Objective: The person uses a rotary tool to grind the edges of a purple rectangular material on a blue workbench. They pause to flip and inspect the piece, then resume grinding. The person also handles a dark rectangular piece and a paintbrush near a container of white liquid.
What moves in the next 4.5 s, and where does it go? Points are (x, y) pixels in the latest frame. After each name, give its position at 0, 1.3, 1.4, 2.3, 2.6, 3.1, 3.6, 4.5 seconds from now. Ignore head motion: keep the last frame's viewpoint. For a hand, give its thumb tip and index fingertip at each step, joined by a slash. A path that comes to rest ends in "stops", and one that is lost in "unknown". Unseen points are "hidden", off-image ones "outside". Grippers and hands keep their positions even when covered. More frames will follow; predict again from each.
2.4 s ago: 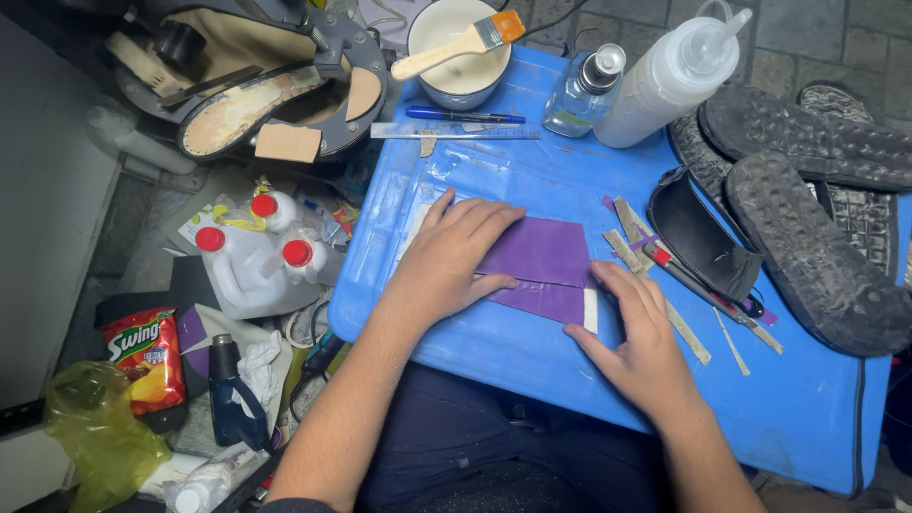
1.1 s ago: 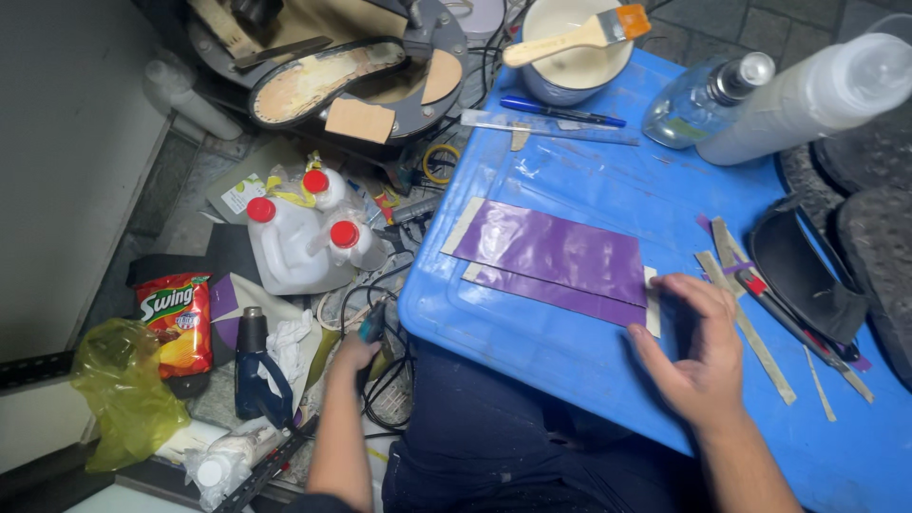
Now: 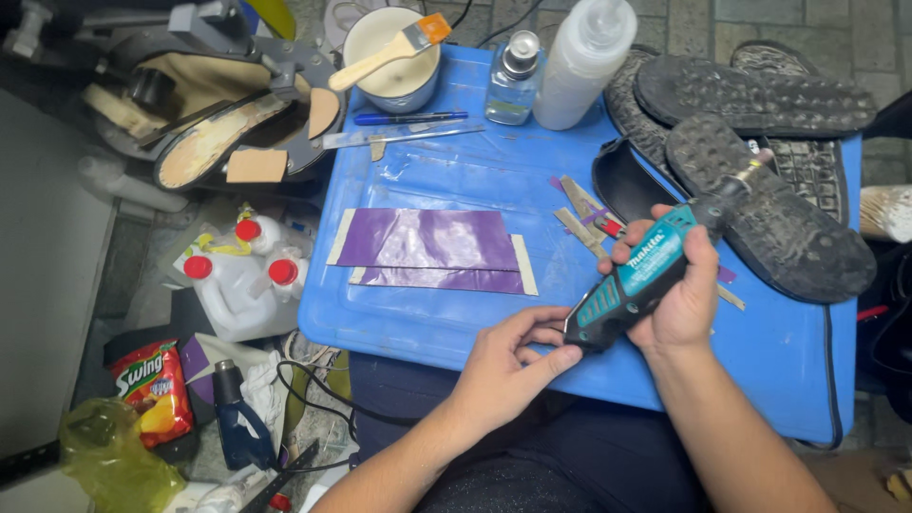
teal and black rotary tool: (648, 266) (668, 300) (654, 306) (626, 297) (622, 296) (619, 296) (618, 300) (613, 302)
purple rectangular piece with pale ends: (425, 239) (447, 214) (459, 209) (462, 217) stops
left hand: (574, 352)/(569, 318) (533, 236)/(531, 232) (544, 233)/(542, 231) (552, 239)/(548, 239) stops
right hand: (701, 231)/(657, 216) (638, 334)/(646, 271) (626, 337)/(630, 273) (602, 323)/(602, 260) (599, 326)/(603, 262) (600, 321)/(601, 264) stops

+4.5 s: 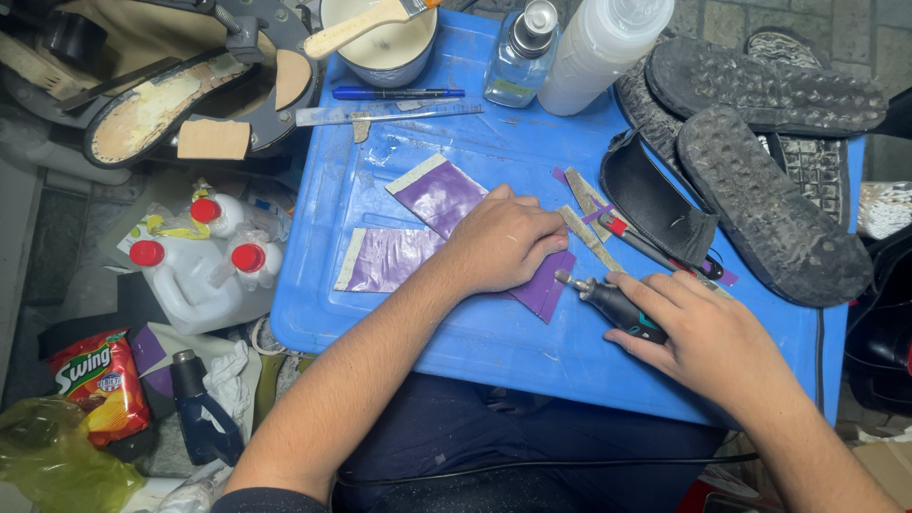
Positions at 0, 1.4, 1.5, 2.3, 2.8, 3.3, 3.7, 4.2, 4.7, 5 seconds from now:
teal and black rotary tool: (630, 315) (630, 328) (631, 328) (628, 333) (629, 332) (627, 335) (644, 348) (649, 328) (644, 333) (644, 334)
purple rectangular piece with pale ends: (457, 211) (461, 211) (462, 210) (460, 210) (461, 210) (460, 211) (472, 201) (491, 200) stops
left hand: (565, 243)/(560, 240) (576, 250)/(559, 245) (576, 248)/(560, 244) (574, 246)/(558, 243) (575, 245)/(560, 243) (574, 244)/(557, 243) (594, 248)/(574, 241) (619, 244)/(586, 242) stops
right hand: (611, 339)/(615, 279) (602, 353)/(605, 289) (603, 352)/(606, 288) (601, 356)/(603, 294) (603, 353)/(605, 290) (609, 356)/(603, 293) (618, 373)/(620, 306) (622, 357)/(624, 286) (620, 363)/(614, 292) (619, 363)/(614, 293)

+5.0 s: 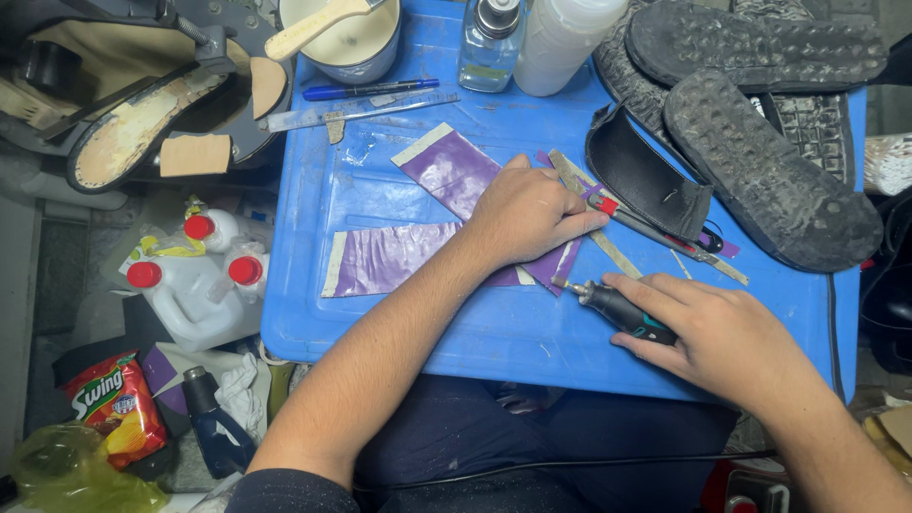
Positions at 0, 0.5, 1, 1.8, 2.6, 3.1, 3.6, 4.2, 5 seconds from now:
right hand: (612, 348)/(602, 277) (609, 341)/(604, 274) (610, 346)/(602, 280) (627, 338)/(628, 271) (614, 328)/(621, 258) (614, 331)/(616, 261) (614, 337)/(610, 268) (618, 332)/(621, 262) (615, 337)/(614, 266)

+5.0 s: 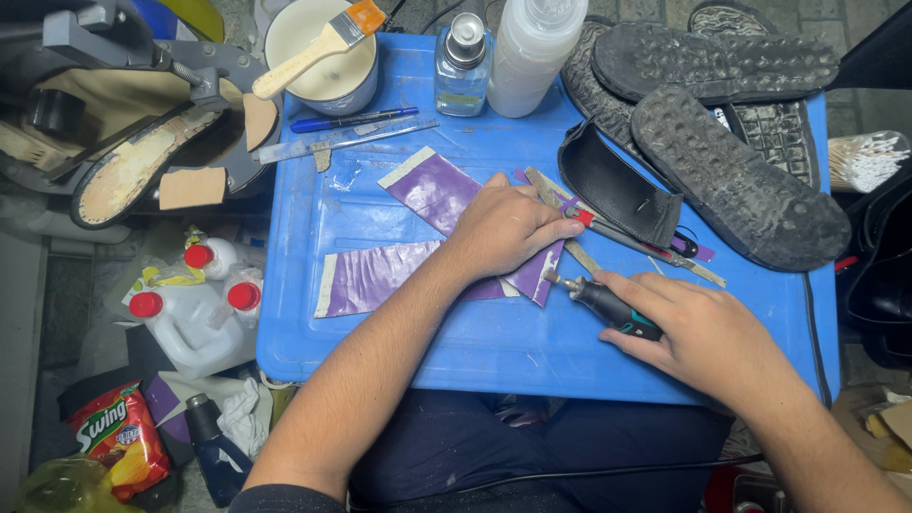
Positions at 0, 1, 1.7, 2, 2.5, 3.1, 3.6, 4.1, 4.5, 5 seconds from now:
teal and black rotary tool: (623, 313) (626, 309) (628, 320) (625, 319) (619, 311) (617, 311) (620, 319) (619, 319) (617, 324) (620, 332)
right hand: (598, 342)/(593, 273) (605, 338)/(604, 272) (606, 351)/(594, 285) (602, 348)/(592, 280) (600, 335)/(599, 271) (597, 336)/(596, 271) (602, 346)/(588, 281) (599, 343)/(590, 283) (599, 346)/(586, 284) (602, 354)/(582, 291)

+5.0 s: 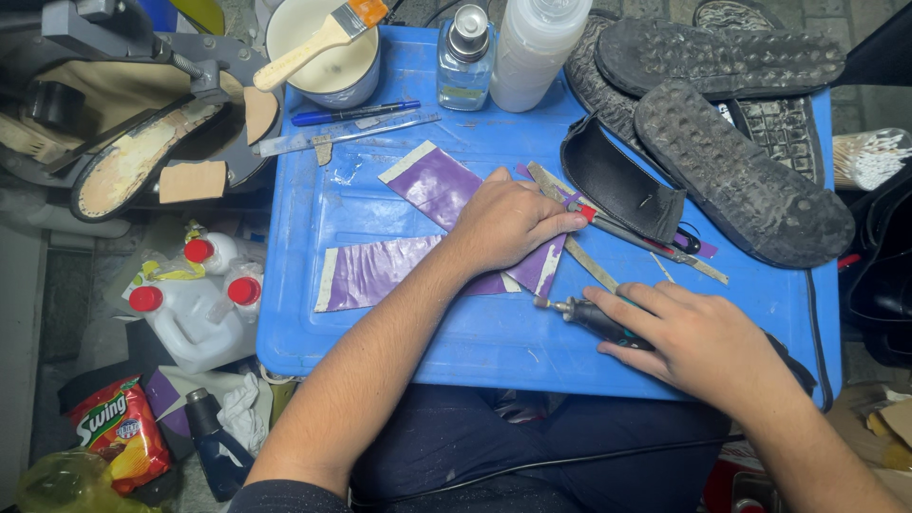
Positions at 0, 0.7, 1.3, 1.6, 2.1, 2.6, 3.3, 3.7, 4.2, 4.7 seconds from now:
teal and black rotary tool: (621, 329) (623, 317) (627, 327) (625, 310) (623, 314) (624, 324) (619, 322) (623, 312) (623, 322) (628, 323)
left hand: (584, 227)/(564, 230) (581, 228)/(562, 231) (583, 230)/(562, 233) (583, 227)/(564, 231) (581, 226)/(565, 230) (582, 225)/(564, 230) (582, 226)/(563, 230) (581, 225)/(567, 228) (581, 225)/(570, 226) (568, 242)/(565, 239)
right hand: (604, 351)/(583, 288) (599, 342)/(594, 280) (606, 357)/(591, 292) (608, 337)/(603, 272) (608, 338)/(597, 273) (601, 350)/(588, 286) (600, 351)/(587, 282) (604, 339)/(599, 272) (607, 351)/(591, 284) (607, 355)/(603, 284)

